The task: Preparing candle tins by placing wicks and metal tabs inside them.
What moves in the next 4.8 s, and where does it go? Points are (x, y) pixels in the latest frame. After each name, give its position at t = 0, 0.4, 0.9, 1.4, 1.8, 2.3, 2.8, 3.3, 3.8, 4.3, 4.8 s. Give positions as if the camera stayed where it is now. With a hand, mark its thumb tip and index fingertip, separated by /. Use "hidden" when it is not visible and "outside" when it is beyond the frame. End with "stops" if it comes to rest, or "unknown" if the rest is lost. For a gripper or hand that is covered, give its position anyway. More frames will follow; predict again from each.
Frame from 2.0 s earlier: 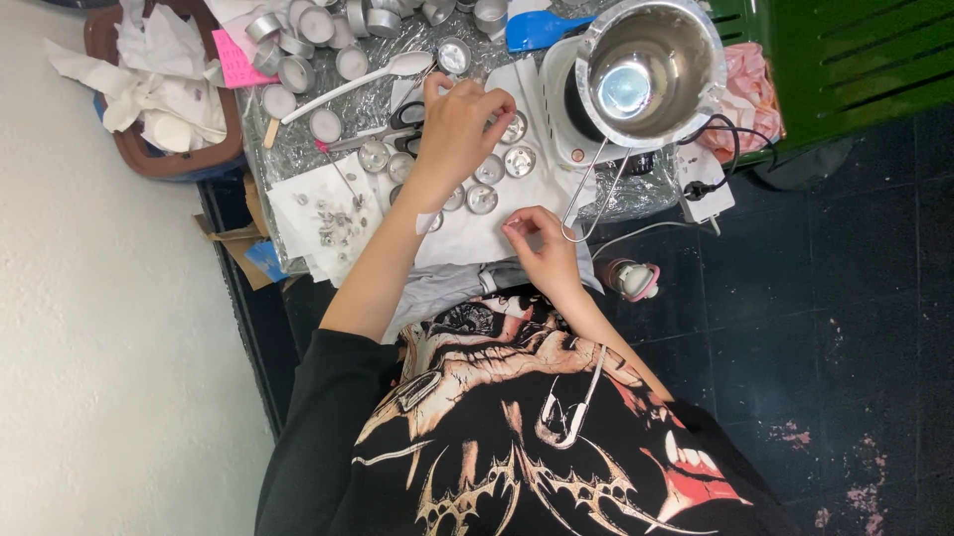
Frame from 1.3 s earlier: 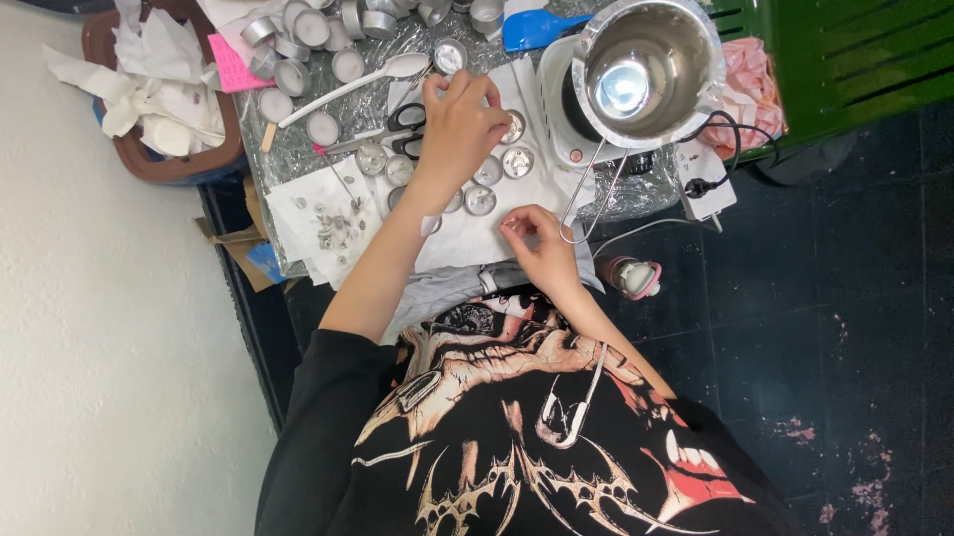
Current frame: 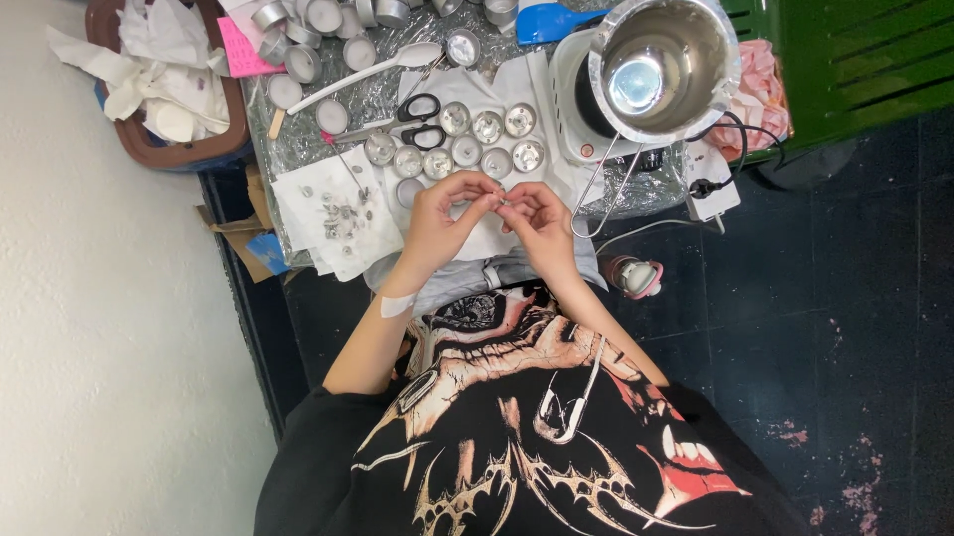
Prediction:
small metal wick tab: (501, 195) (518, 165) (537, 155) (533, 154) hidden hidden hidden hidden hidden hidden hidden
left hand: (492, 198)/(495, 190) (514, 170)/(510, 165) (530, 161)/(533, 153) (527, 161)/(529, 149) (478, 146)/(476, 133) (445, 118)/(450, 101) (480, 124)/(483, 119) (480, 126)/(479, 127) (447, 118)/(450, 106) (452, 124)/(453, 117) (448, 128)/(451, 114)
right hand: (504, 211)/(511, 196) (506, 226)/(512, 213) (507, 227)/(512, 216) stops

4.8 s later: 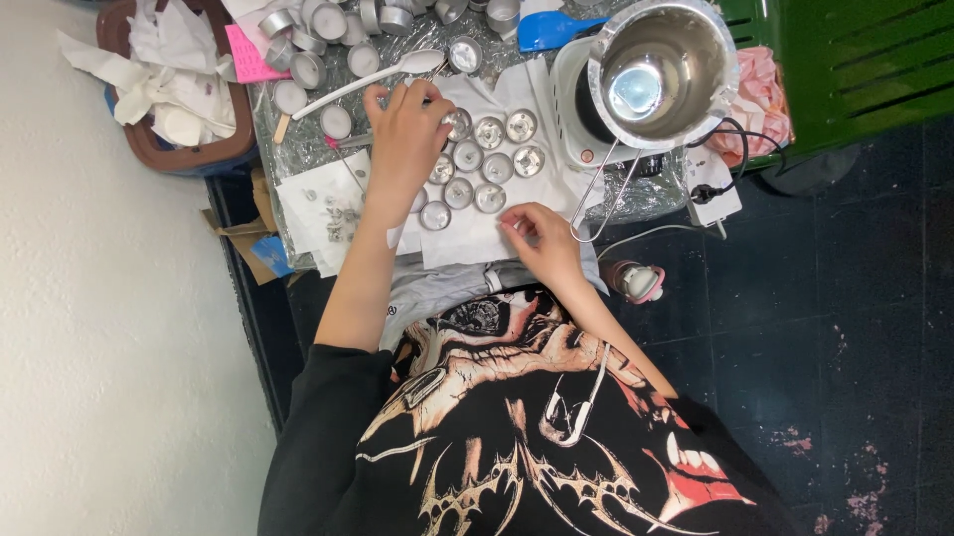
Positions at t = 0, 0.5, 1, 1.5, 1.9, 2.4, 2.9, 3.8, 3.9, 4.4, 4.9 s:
left hand: (449, 128)/(451, 114) (513, 156)/(519, 144) (532, 153)/(539, 148) (531, 155)/(529, 151) (527, 169)/(528, 165) (519, 166)/(521, 160) (518, 163)/(516, 159) (526, 158)/(522, 153) (526, 158)/(522, 152) (506, 168)/(501, 152) (393, 206)/(386, 198)

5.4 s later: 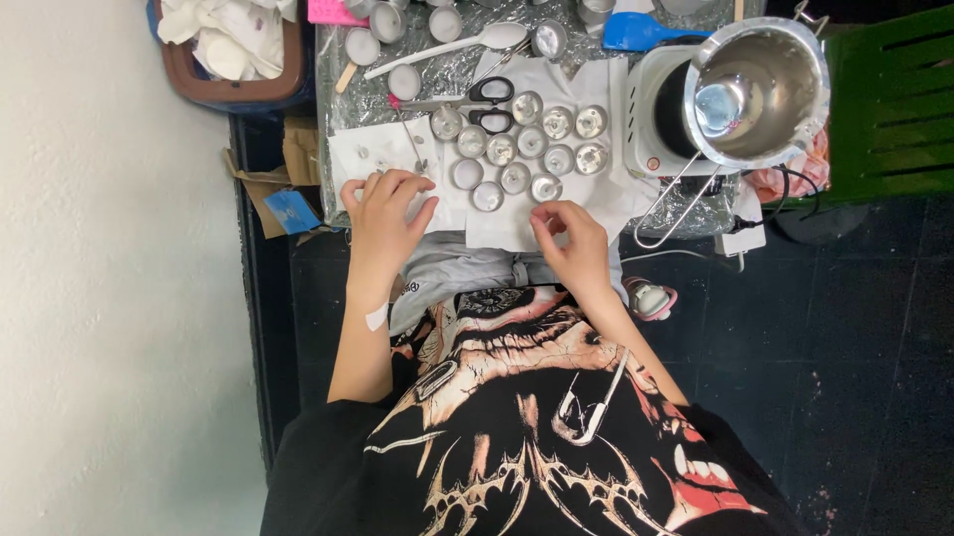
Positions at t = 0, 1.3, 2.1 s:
left hand: (430, 197)/(425, 186) (475, 207)/(472, 193) (565, 287)/(579, 264)
right hand: (535, 221)/(540, 212) (595, 344)/(578, 330) (677, 292)/(631, 293)

